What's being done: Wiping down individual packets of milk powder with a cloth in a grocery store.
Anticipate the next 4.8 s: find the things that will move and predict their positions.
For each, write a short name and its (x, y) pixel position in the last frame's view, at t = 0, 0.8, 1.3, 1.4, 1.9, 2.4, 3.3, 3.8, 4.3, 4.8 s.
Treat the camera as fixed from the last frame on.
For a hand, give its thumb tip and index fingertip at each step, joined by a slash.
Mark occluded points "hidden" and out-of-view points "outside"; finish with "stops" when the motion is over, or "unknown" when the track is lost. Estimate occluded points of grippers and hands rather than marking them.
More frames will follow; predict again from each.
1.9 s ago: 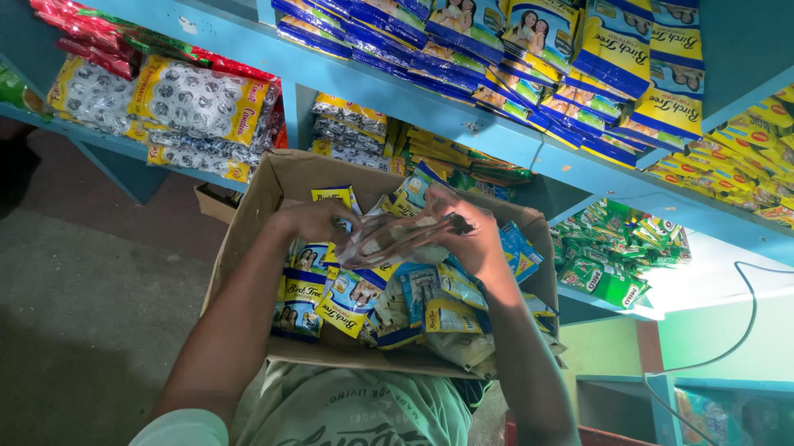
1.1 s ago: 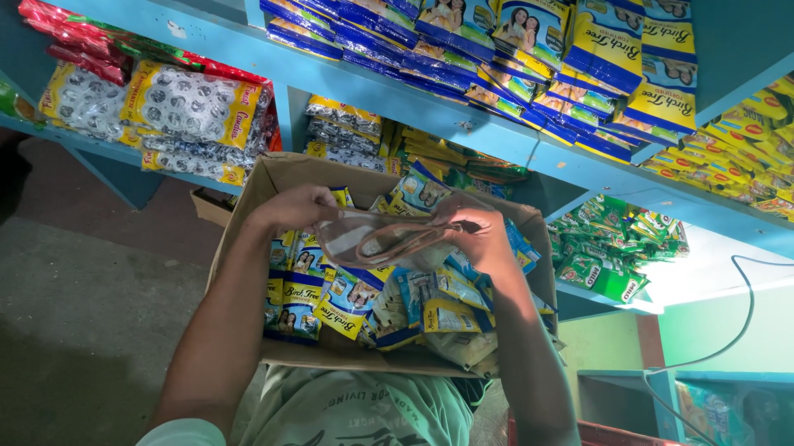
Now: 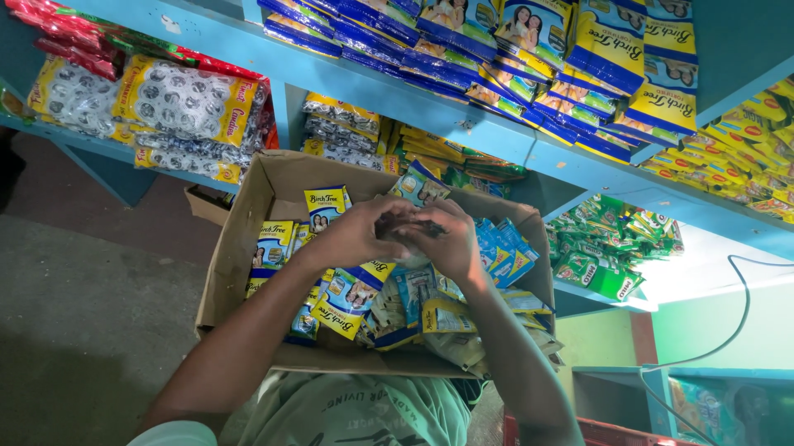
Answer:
brown and white striped cloth: (399, 232) (393, 244) (402, 240) (399, 229) (391, 214) (409, 227) (370, 237) (335, 184) (307, 163) (317, 172)
left hand: (408, 248)/(414, 213) (374, 226)/(391, 223) (373, 228)/(387, 231) (364, 211)/(379, 212) (369, 201)/(370, 186) (418, 256)/(419, 182) (353, 221)/(364, 216) (314, 147)/(320, 142) (291, 137)/(282, 134) (318, 149)/(310, 144)
right hand: (400, 230)/(413, 220) (410, 235)/(391, 228) (415, 226)/(422, 219) (423, 224)/(424, 216) (396, 251)/(425, 181) (411, 229)/(419, 191) (397, 259)/(399, 235) (395, 240)/(398, 200) (411, 212)/(434, 186) (403, 215)/(428, 191)

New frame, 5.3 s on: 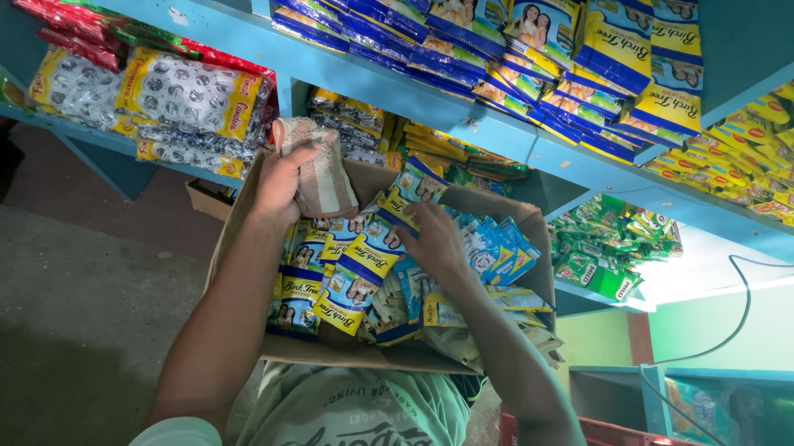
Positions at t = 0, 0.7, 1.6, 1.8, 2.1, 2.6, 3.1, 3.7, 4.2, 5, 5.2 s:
brown and white striped cloth: (319, 168) (337, 191) (338, 246) (348, 259) (356, 241) (348, 143) (426, 217) (425, 231) (426, 227) (421, 213) (375, 183)
strip of yellow and blue Birch Tree milk powder packets: (378, 245) (394, 249) (396, 240) (403, 251) (410, 247) (406, 240) (389, 256) (397, 244) (390, 240) (398, 240) (402, 238)
left hand: (318, 147)/(313, 146) (347, 169)/(330, 154) (388, 221)/(395, 206) (397, 244)/(408, 232) (389, 243)/(398, 209) (360, 170)/(360, 164) (425, 242)/(429, 225) (436, 266)/(450, 259) (431, 249)/(439, 236) (412, 210)/(407, 197) (366, 166)/(363, 150)
right hand: (399, 223)/(407, 209) (421, 197)/(421, 200) (429, 204)/(417, 184) (405, 223)/(409, 205) (427, 203)/(433, 205) (422, 202)/(423, 195) (427, 206)/(423, 199) (463, 246)/(452, 240) (469, 254)/(453, 250) (437, 196)/(414, 199) (436, 192)/(406, 196)

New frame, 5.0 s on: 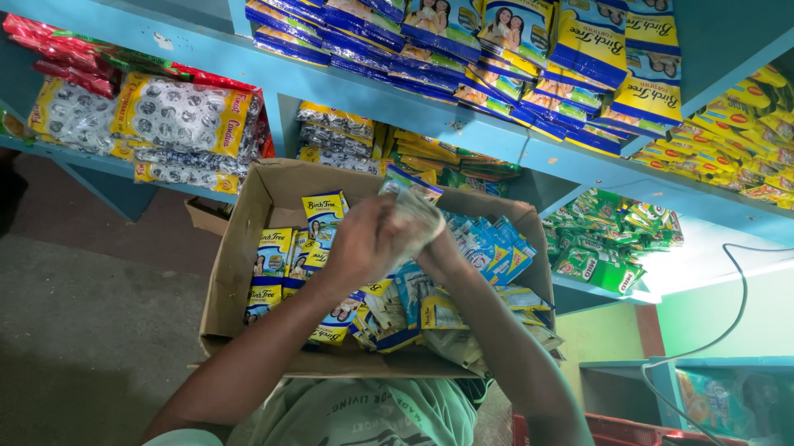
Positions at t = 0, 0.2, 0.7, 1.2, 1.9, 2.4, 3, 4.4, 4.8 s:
brown and white striped cloth: (413, 223) (366, 196) (416, 221) (410, 234) (398, 236) (396, 202) (399, 209) (358, 174) (393, 242)
left hand: (404, 221)/(399, 208) (356, 180)/(352, 164) (401, 228)/(414, 199) (410, 242)/(428, 234) (411, 252)/(417, 249) (382, 206)/(394, 186) (405, 222)/(402, 199) (357, 180)/(359, 166) (391, 242)/(407, 234)
right hand: (431, 204)/(408, 208) (429, 201)/(400, 206) (461, 191)/(401, 193) (467, 200)/(420, 202) (462, 198)/(422, 185) (447, 200)/(412, 186) (437, 202)/(404, 193) (394, 245)/(403, 200) (452, 193)/(426, 195)

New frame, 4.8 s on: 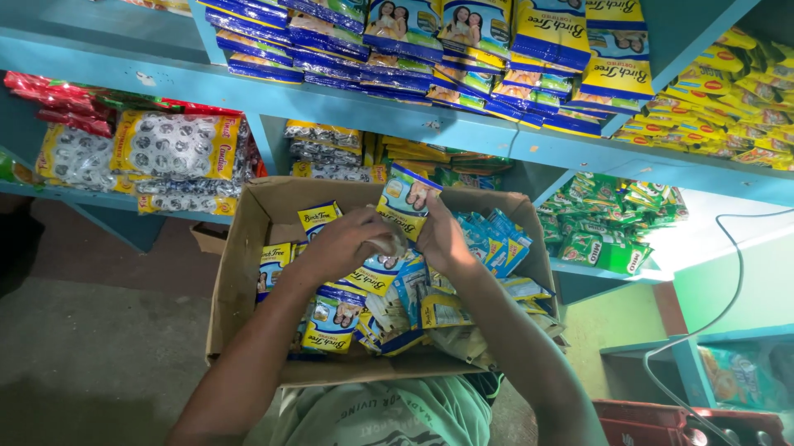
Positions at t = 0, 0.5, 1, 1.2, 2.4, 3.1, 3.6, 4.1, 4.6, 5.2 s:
brown and white striped cloth: (378, 243) (391, 223) (392, 233) (385, 256) (357, 191) (375, 250) (362, 197) (363, 203) (369, 206) (380, 206)
strip of yellow and blue Birch Tree milk powder packets: (381, 260) (379, 266) (373, 272) (370, 272) (391, 240) (390, 233) (388, 240) (379, 246) stops
left hand: (376, 243)/(391, 234) (383, 233)/(394, 217) (385, 246)/(396, 241) (372, 262)/(385, 257) (359, 202)/(358, 180) (385, 240)/(376, 239) (357, 213)/(358, 190) (363, 208)/(362, 190) (371, 211)/(373, 190) (382, 212)/(377, 193)
right hand: (432, 190)/(408, 195) (425, 200)/(393, 204) (430, 198)/(385, 211) (436, 191)/(383, 195) (435, 195)/(447, 178) (423, 213)/(407, 182) (440, 176)/(396, 197) (431, 203)/(377, 208) (438, 197)/(382, 208) (429, 194)/(379, 201)

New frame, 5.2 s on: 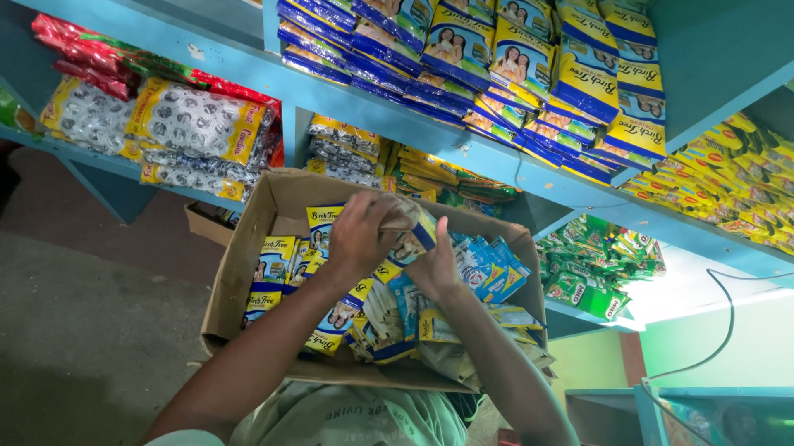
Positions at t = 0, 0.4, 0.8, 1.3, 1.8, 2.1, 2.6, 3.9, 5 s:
brown and white striped cloth: (396, 217) (410, 248) (380, 208) (413, 242) (431, 243) (412, 233) (398, 220) (409, 229) (377, 252)
strip of yellow and blue Birch Tree milk powder packets: (390, 260) (391, 254) (390, 255) (386, 270) (398, 232) (414, 244) (387, 268) (392, 272) (403, 275)
left hand: (397, 222)/(394, 204) (414, 250)/(413, 234) (383, 214)/(374, 204) (414, 254)/(419, 233) (431, 258)/(433, 234) (418, 255)/(416, 222) (393, 224)/(401, 206) (411, 238)/(414, 220) (397, 262)/(397, 235)
right hand: (445, 212)/(393, 212) (450, 219)/(400, 233) (448, 217)/(413, 216) (445, 225)/(402, 226) (508, 219)/(449, 189) (489, 213)/(430, 192) (423, 234)/(382, 233) (462, 222)/(402, 223) (493, 200)/(445, 199)

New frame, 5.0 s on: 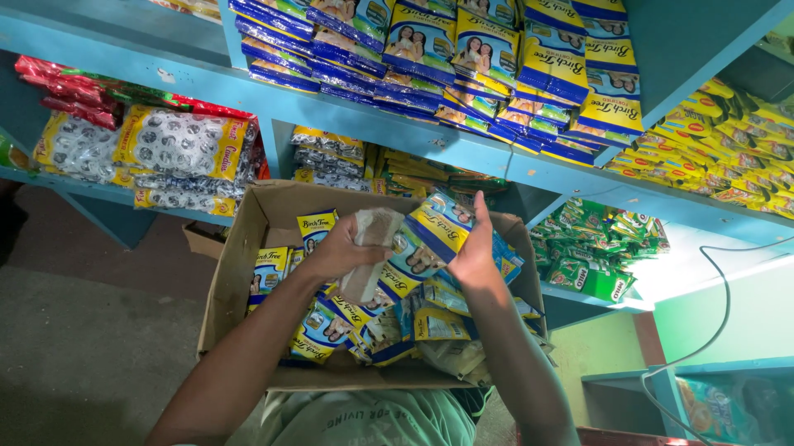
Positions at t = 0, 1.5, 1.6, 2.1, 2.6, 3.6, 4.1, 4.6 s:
brown and white striped cloth: (368, 251) (371, 250) (370, 250) (361, 222) (408, 239) (373, 227) (342, 232) (417, 348)
strip of yellow and blue Birch Tree milk powder packets: (397, 273) (399, 267) (399, 267) (393, 259) (390, 261) (387, 265) (392, 286) (428, 307)
left hand: (389, 260)/(388, 233) (394, 256)/(393, 214) (394, 253)/(392, 212) (372, 211)/(360, 189) (406, 255)/(409, 222) (372, 235)/(375, 213) (350, 225)/(334, 206) (400, 357)/(417, 341)
right hand: (481, 191)/(434, 194) (419, 236)/(427, 216) (421, 244)/(416, 231) (468, 201)/(439, 197) (449, 216)/(411, 215) (434, 217)/(392, 215) (446, 254)/(400, 250) (459, 338)/(409, 311)

